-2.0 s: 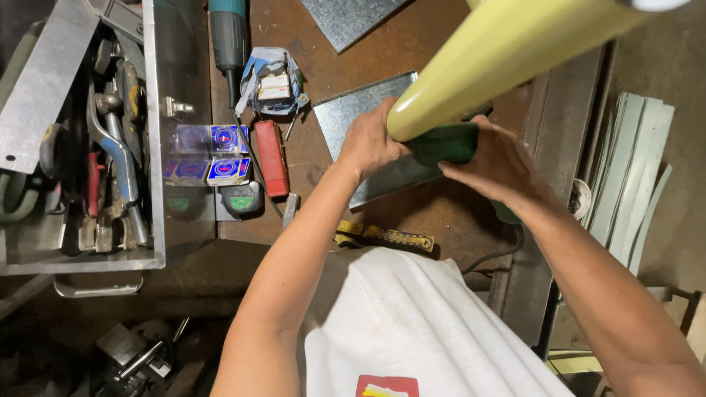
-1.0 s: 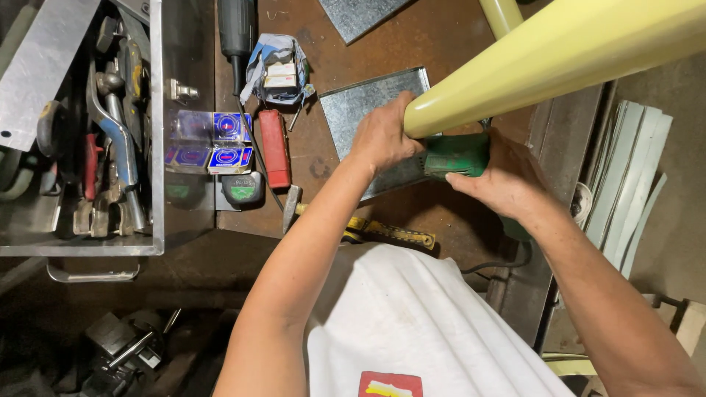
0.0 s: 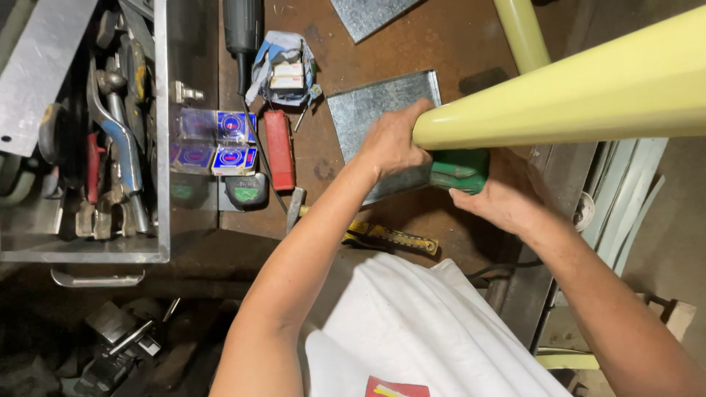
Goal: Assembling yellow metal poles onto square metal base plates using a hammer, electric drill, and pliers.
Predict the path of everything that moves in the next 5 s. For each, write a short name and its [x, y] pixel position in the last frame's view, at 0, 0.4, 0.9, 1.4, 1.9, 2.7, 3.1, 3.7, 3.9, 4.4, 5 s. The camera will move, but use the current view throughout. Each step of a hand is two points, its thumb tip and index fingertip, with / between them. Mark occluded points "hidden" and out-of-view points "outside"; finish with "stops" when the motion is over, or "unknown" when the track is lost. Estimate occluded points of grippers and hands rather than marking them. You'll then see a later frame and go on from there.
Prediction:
yellow metal pole with square base plate: [491, 116] [494, 117] [498, 118] [502, 123] [502, 93] [273, 40] [355, 10] [581, 109] [593, 117] [580, 129] [533, 105]
green electric drill: [463, 171] [466, 168] [469, 167] [468, 173] [541, 156] [475, 124] stops
yellow-handled hammer: [370, 230] [370, 230] [370, 230] [370, 230] [370, 230] [370, 230] [423, 238] [583, 273] [597, 299] [585, 302] [611, 309]
left hand: [427, 151]/[432, 114] [429, 154]/[433, 113] [430, 151]/[433, 114] [434, 154]/[441, 110] [430, 144]/[435, 100] [350, 96]/[333, 90] [408, 107]/[396, 90] [573, 150]/[573, 126] [587, 149]/[586, 126] [562, 166]/[567, 146] [541, 158]/[530, 139]
right hand: [453, 188]/[462, 151] [455, 186]/[465, 155] [456, 186]/[469, 156] [453, 192]/[467, 156] [543, 150]/[547, 141] [364, 205]/[369, 196] [382, 237]/[389, 226] [487, 262]/[493, 260] [488, 279]/[493, 269] [488, 307]/[487, 295] [497, 236]/[497, 230]

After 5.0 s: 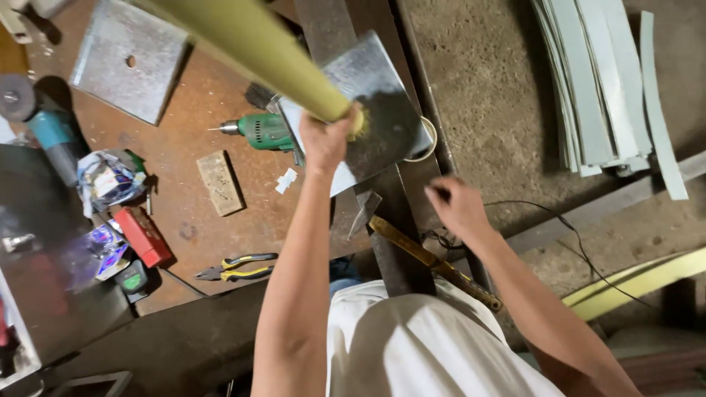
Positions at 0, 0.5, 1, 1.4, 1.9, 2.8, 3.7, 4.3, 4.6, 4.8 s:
yellow metal pole with square base plate: [296, 79] [276, 91] [276, 91] [273, 94] [233, 98] [239, 103] [238, 105] [317, 95] [347, 83] [364, 88]
left hand: [358, 109]/[339, 99] [324, 90]/[312, 97] [321, 89]/[310, 95] [322, 91]/[310, 94] [285, 93]/[288, 85] [279, 103]/[316, 97] [287, 110]/[315, 102] [369, 125]/[360, 109] [390, 132]/[384, 123] [391, 128]/[381, 114]
right hand: [428, 193]/[434, 185] [418, 144]/[410, 140] [422, 145]/[420, 138] [419, 131]/[409, 125] [413, 130]/[414, 126] [361, 110]/[355, 102] [360, 115]/[358, 108] [460, 93]/[413, 96] [426, 125]/[414, 126] [420, 126]/[408, 128]

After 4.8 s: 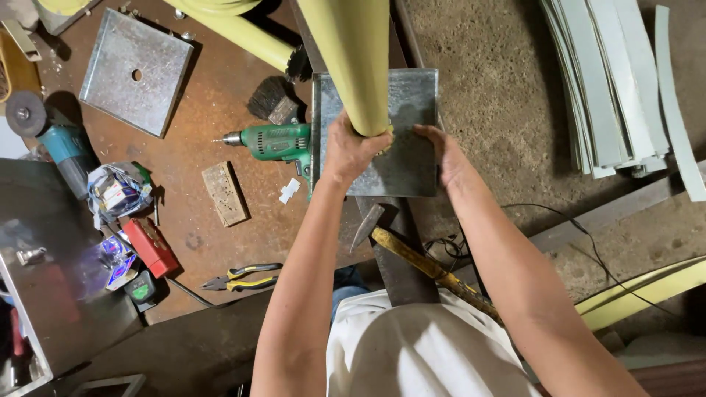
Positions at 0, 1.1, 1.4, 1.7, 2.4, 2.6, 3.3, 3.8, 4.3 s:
yellow metal pole with square base plate: [362, 90] [332, 97] [333, 96] [333, 94] [340, 99] [347, 99] [335, 76] [332, 78] [338, 90]
left hand: [388, 133]/[378, 118] [359, 133]/[350, 112] [362, 134]/[352, 111] [362, 130]/[353, 107] [363, 131]/[352, 110] [363, 137]/[348, 106] [363, 131]/[352, 104] [362, 133]/[350, 107] [359, 134]/[349, 111]
right hand: [421, 128]/[410, 130] [441, 163]/[439, 153] [433, 158]/[428, 153] [433, 157]/[429, 151] [379, 134]/[381, 131] [385, 134]/[386, 129] [388, 140]/[377, 129] [388, 140]/[377, 132] [397, 143]/[380, 129]

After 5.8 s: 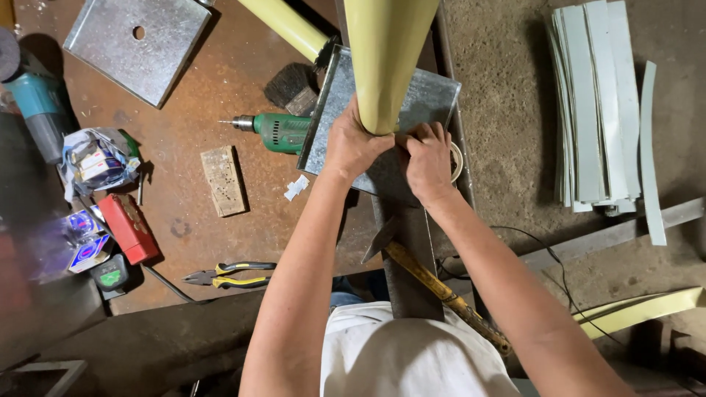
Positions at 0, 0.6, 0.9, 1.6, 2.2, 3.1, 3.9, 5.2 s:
yellow metal pole with square base plate: [381, 94] [372, 96] [370, 98] [367, 88] [375, 106] [360, 109] [369, 117] [375, 118]
left hand: [393, 137]/[381, 98] [389, 138]/[364, 113] [395, 138]/[366, 117] [388, 129]/[366, 107] [390, 140]/[364, 117] [388, 142]/[362, 119] [381, 149]/[364, 122] [380, 147]/[362, 123]
right hand: [408, 147]/[401, 138] [408, 152]/[409, 134] [463, 152]/[467, 145] [530, 111]/[534, 108] [500, 145]/[496, 141] [449, 180]/[448, 173] [449, 178]/[454, 167] [400, 156]/[395, 147]

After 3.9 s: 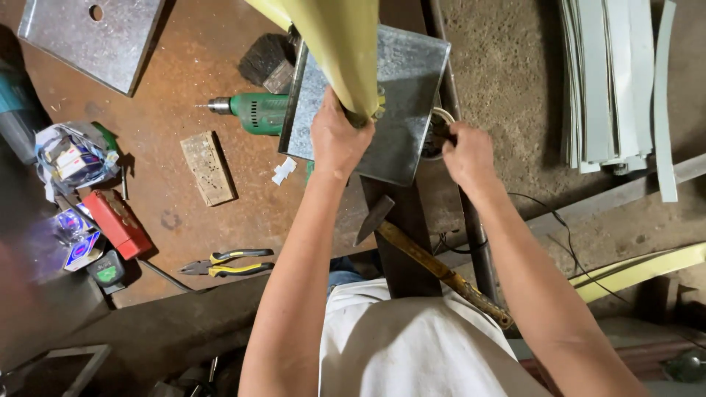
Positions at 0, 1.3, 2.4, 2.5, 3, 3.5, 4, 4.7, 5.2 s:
yellow metal pole with square base plate: [354, 79] [361, 80] [364, 83] [365, 82] [363, 72] [340, 88] [352, 92] [346, 92] [337, 93]
yellow-handled hammer: [430, 262] [430, 262] [448, 177] [435, 164] [410, 149] [411, 150] [413, 148] [452, 164] [453, 195]
left hand: [370, 115]/[349, 86] [369, 113]/[347, 87] [375, 120]/[347, 77] [374, 119]/[347, 77] [362, 122]/[345, 83] [363, 129]/[336, 95] [375, 127]/[350, 94] [375, 124]/[354, 103] [375, 120]/[357, 103]
right hand: [446, 143]/[452, 130] [391, 122]/[386, 111] [450, 191]/[445, 183] [436, 168]/[432, 142] [417, 163]/[418, 124] [412, 155]/[412, 119] [411, 149]/[415, 112] [452, 175]/[458, 169] [448, 198]/[460, 184]

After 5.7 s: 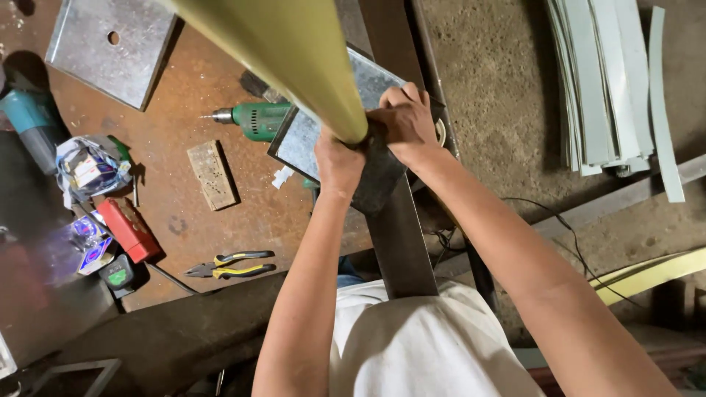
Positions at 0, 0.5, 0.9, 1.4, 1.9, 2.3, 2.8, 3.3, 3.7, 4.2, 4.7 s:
yellow metal pole with square base plate: [333, 101] [339, 104] [340, 106] [336, 106] [349, 107] [347, 107] [348, 107] [342, 104] [344, 103] [333, 98] [330, 100]
yellow-handled hammer: [452, 205] [454, 210] [456, 213] [433, 175] [425, 165] [427, 161] [430, 150] [435, 154] [475, 218] [458, 207] [442, 195]
left hand: [359, 132]/[349, 112] [371, 134]/[351, 119] [369, 136]/[351, 120] [368, 136]/[348, 116] [372, 138]/[347, 112] [373, 137]/[350, 113] [374, 140]/[349, 111] [372, 137]/[345, 109] [374, 137]/[351, 114] [374, 133]/[361, 119] [375, 133]/[363, 121]
right hand: [371, 123]/[366, 121] [440, 136]/[443, 130] [472, 251]/[486, 220] [442, 211]/[457, 219] [432, 198]/[448, 205] [434, 194]/[452, 202] [434, 190]/[454, 193] [429, 192]/[446, 199] [482, 243]/[500, 242] [470, 227]/[485, 210] [440, 168]/[444, 161]

